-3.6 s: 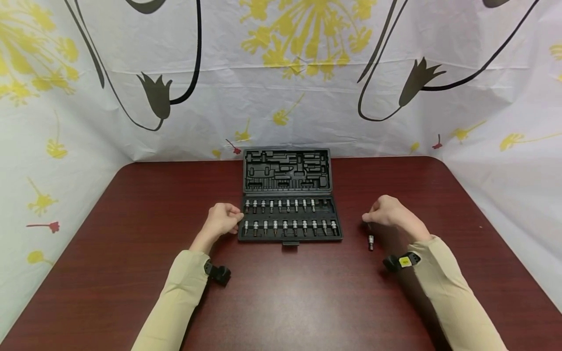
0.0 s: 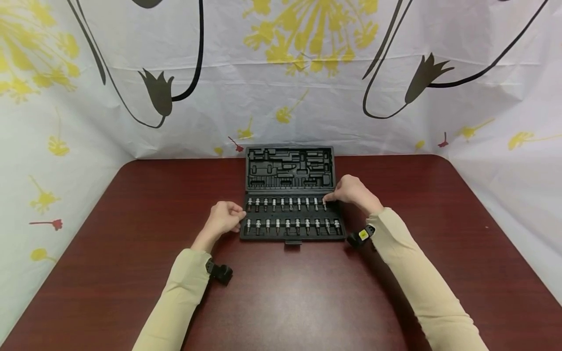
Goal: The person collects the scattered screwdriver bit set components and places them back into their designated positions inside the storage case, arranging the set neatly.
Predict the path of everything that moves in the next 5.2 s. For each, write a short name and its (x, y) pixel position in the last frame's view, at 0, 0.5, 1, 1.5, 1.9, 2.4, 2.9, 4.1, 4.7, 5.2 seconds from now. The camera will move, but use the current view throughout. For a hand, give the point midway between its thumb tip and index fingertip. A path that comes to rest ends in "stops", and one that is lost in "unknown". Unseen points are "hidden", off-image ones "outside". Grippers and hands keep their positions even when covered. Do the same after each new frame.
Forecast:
silver socket screwdriver bit: (375, 241) (375, 241) (375, 241) (375, 241) (375, 241) (375, 244) (375, 243) (346, 214) (336, 208) (331, 205)
right hand: (338, 197) (343, 202) (351, 208) (361, 216) (374, 229) (382, 241) (380, 241) (355, 211) (345, 203) (339, 202)

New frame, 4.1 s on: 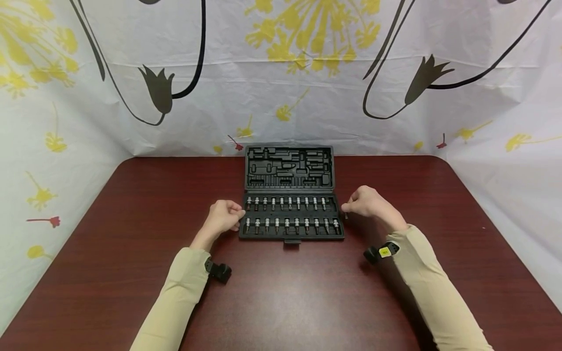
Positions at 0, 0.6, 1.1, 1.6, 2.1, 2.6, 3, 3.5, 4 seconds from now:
silver socket screwdriver bit: (345, 214) (336, 208) (331, 205) stops
left hand: (249, 213) (249, 213) (249, 213) (248, 212) (249, 212) (244, 156) (246, 148) stops
right hand: (355, 211) (344, 203) (338, 202) (339, 202) (341, 199) (341, 154) (339, 146) (346, 147) (348, 150)

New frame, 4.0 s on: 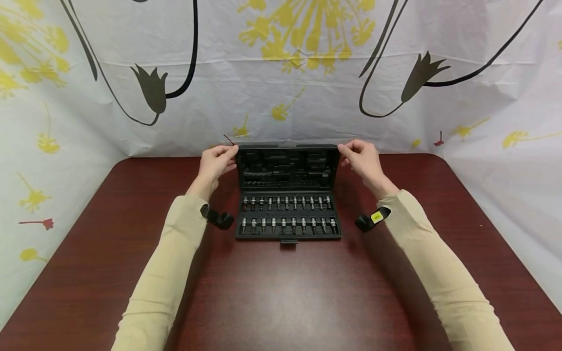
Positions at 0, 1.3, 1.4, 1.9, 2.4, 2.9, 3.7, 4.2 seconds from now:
black plastic bit storage case: (288, 193) (289, 211) (289, 211) (289, 212) (288, 214) (289, 213) (288, 213) hidden
left hand: (242, 148) (239, 190) (240, 194) (244, 223) (256, 233) (282, 232) (284, 231) unknown
right hand: (344, 149) (349, 189) (348, 194) (342, 224) (322, 230) (300, 230) (302, 229) unknown

